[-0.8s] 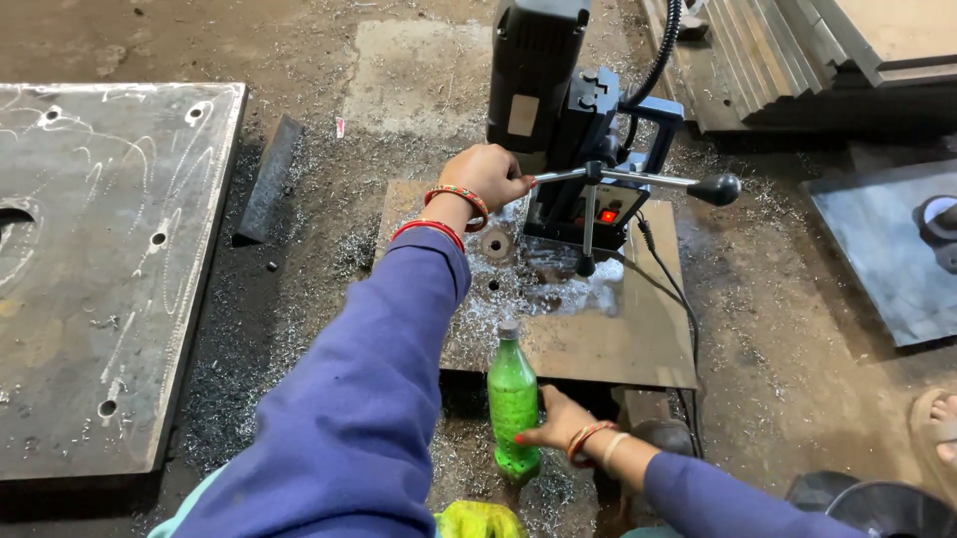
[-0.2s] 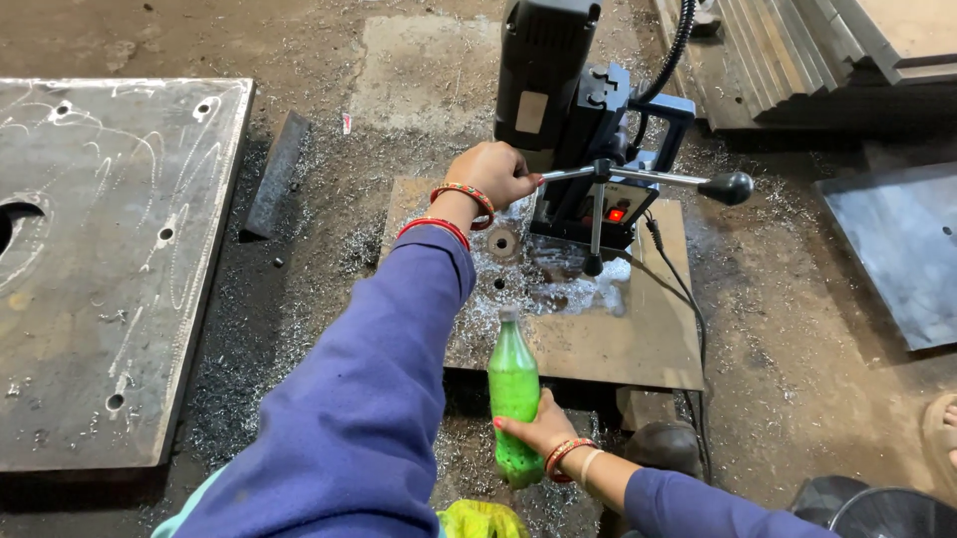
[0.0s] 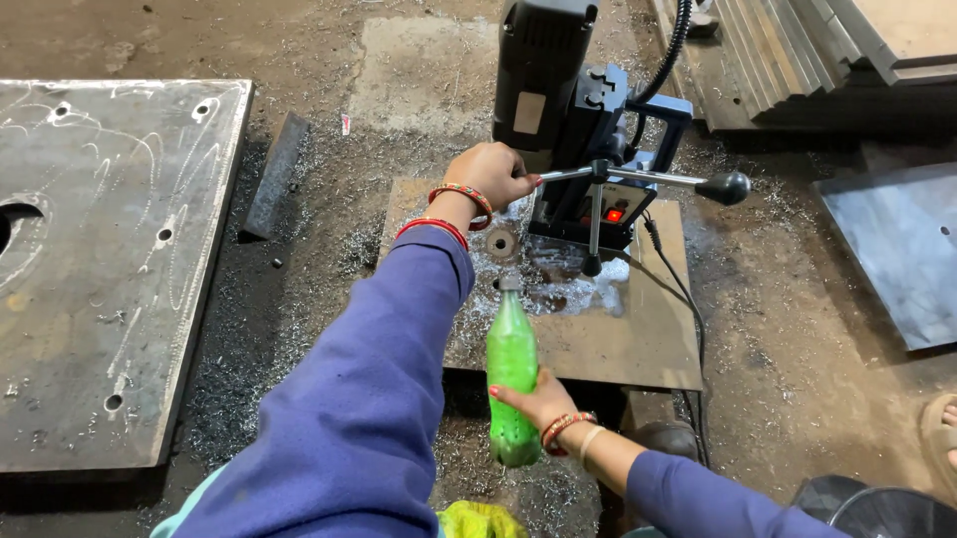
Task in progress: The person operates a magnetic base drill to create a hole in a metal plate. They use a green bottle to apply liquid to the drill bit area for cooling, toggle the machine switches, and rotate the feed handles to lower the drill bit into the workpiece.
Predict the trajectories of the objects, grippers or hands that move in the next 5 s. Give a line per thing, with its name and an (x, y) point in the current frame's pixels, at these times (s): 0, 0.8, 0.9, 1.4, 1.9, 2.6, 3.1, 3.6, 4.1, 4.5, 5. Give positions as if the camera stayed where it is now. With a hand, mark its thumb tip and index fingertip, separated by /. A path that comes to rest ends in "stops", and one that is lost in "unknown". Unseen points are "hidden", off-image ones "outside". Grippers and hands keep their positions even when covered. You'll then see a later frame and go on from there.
green plastic bottle: (511, 374) (511, 372) (511, 372) (513, 373) (513, 371) (500, 389) stops
right hand: (493, 393)/(513, 376) (498, 373)/(510, 370) (498, 373)/(514, 373) (499, 371)/(530, 375) (499, 373)/(530, 374) (483, 419)/(522, 395) outside/(517, 532) outside outside/(524, 531) (553, 447)/(554, 439) (664, 183)/(686, 177)

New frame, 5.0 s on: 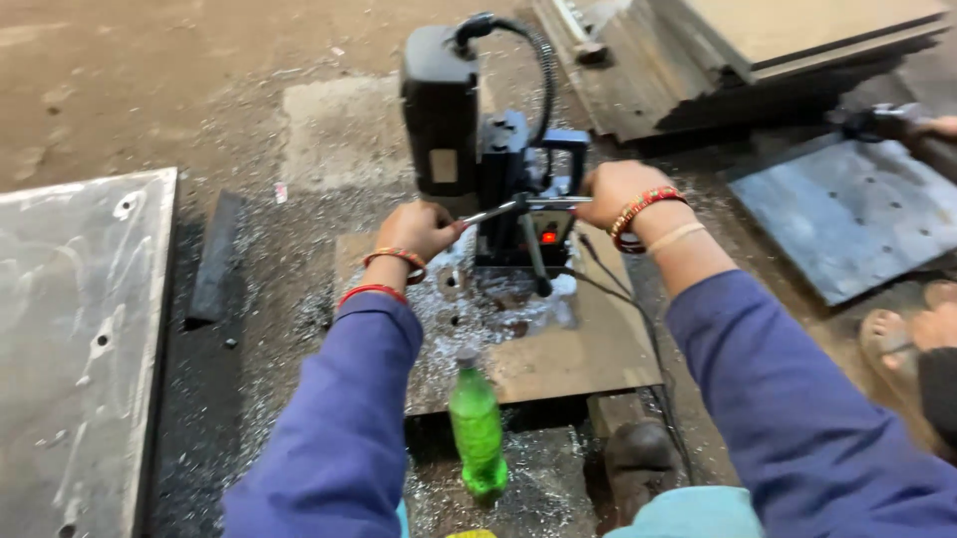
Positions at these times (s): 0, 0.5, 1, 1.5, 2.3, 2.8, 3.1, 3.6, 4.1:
right hand: (574, 210)/(593, 202) (573, 196)/(560, 196) stops

